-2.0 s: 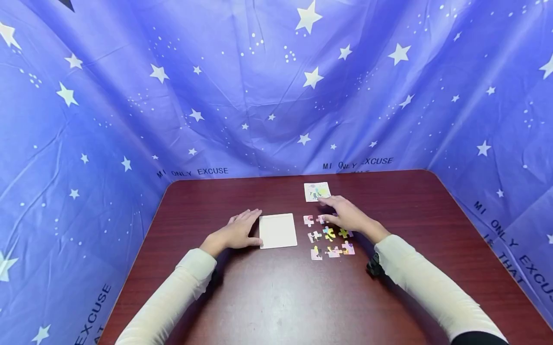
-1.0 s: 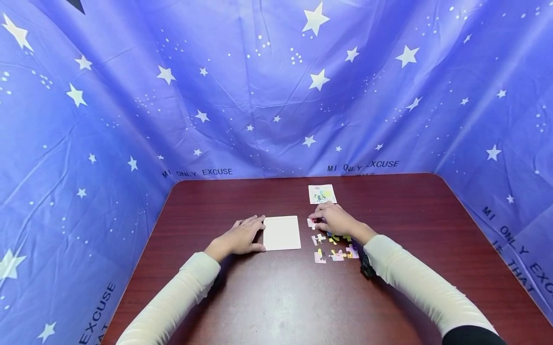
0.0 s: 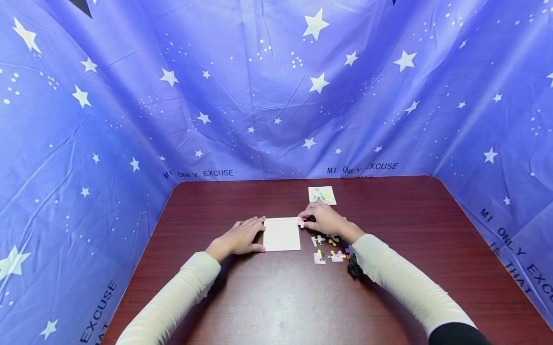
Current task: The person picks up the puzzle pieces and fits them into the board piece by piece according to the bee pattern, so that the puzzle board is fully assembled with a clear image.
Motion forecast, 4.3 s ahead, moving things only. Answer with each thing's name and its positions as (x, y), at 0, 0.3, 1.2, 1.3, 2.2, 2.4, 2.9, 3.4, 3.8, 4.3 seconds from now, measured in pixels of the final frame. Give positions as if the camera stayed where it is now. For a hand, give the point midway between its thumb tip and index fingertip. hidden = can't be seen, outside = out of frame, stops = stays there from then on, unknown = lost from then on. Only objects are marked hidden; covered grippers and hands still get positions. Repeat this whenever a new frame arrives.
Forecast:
pale pink corner puzzle piece: (302, 221) (292, 222) (270, 224) stops
right hand: (305, 222) (295, 222) (276, 225) (275, 225) (275, 226) (280, 224) (298, 220) (318, 218) (327, 221) (330, 223)

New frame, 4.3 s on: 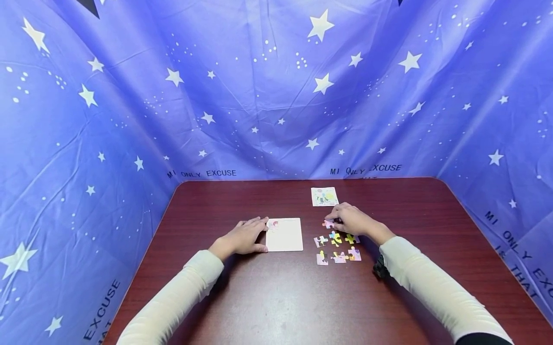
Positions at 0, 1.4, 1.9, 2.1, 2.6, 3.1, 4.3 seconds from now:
pink edge puzzle piece: (329, 224) (314, 223) (301, 223) (297, 223) (287, 224) stops
right hand: (333, 224) (319, 223) (307, 223) (303, 223) (292, 225) (286, 227) (291, 223)

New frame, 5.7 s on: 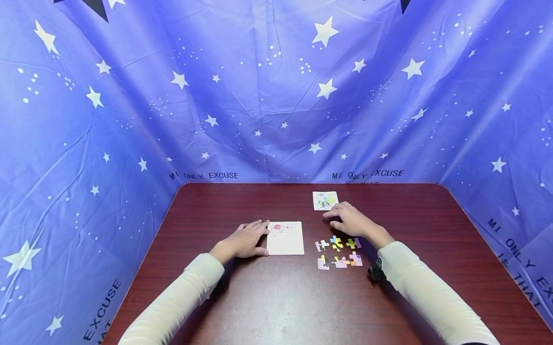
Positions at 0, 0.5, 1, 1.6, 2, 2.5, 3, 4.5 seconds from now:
pink patterned corner puzzle piece: (346, 228) (346, 228) (347, 228) (346, 227) (345, 227) (330, 225) (312, 225) (296, 228)
right hand: (331, 220) (343, 222) (350, 227) (349, 228) (348, 226) (333, 223) (315, 224) (297, 229)

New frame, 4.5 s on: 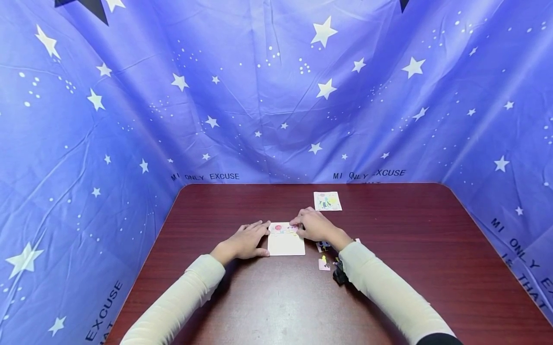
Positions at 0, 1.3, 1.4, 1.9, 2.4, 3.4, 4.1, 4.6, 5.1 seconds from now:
pale puzzle piece with black markings: (323, 246) (323, 246) (323, 246) (323, 246) (323, 245) (321, 245) (301, 240) (286, 239) (278, 239)
right hand: (297, 229) (316, 234) (319, 237) (329, 245) (327, 247) (324, 246) (305, 240) (290, 240) (281, 239)

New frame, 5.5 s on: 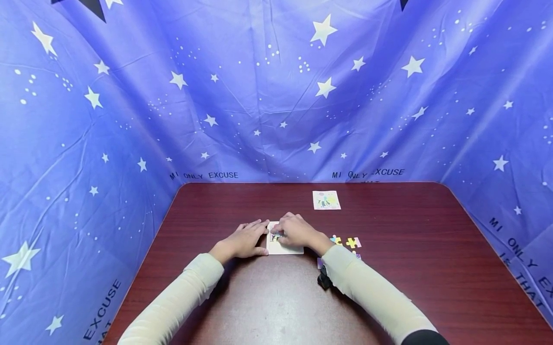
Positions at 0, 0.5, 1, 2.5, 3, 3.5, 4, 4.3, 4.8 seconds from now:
right hand: (279, 238) (278, 239) (280, 239) (324, 236) (336, 238) (340, 243) (341, 243) (340, 242) (330, 241)

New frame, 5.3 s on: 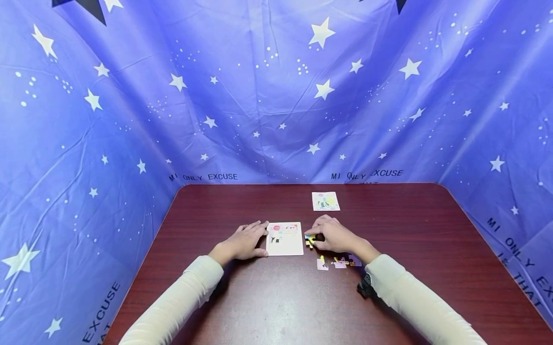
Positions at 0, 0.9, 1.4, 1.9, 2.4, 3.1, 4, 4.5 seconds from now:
yellow and blue puzzle piece: (310, 241) (289, 239) (286, 239) stops
right hand: (315, 240) (292, 238) (288, 239) (288, 239) (288, 240) (294, 236) (324, 230) (341, 233)

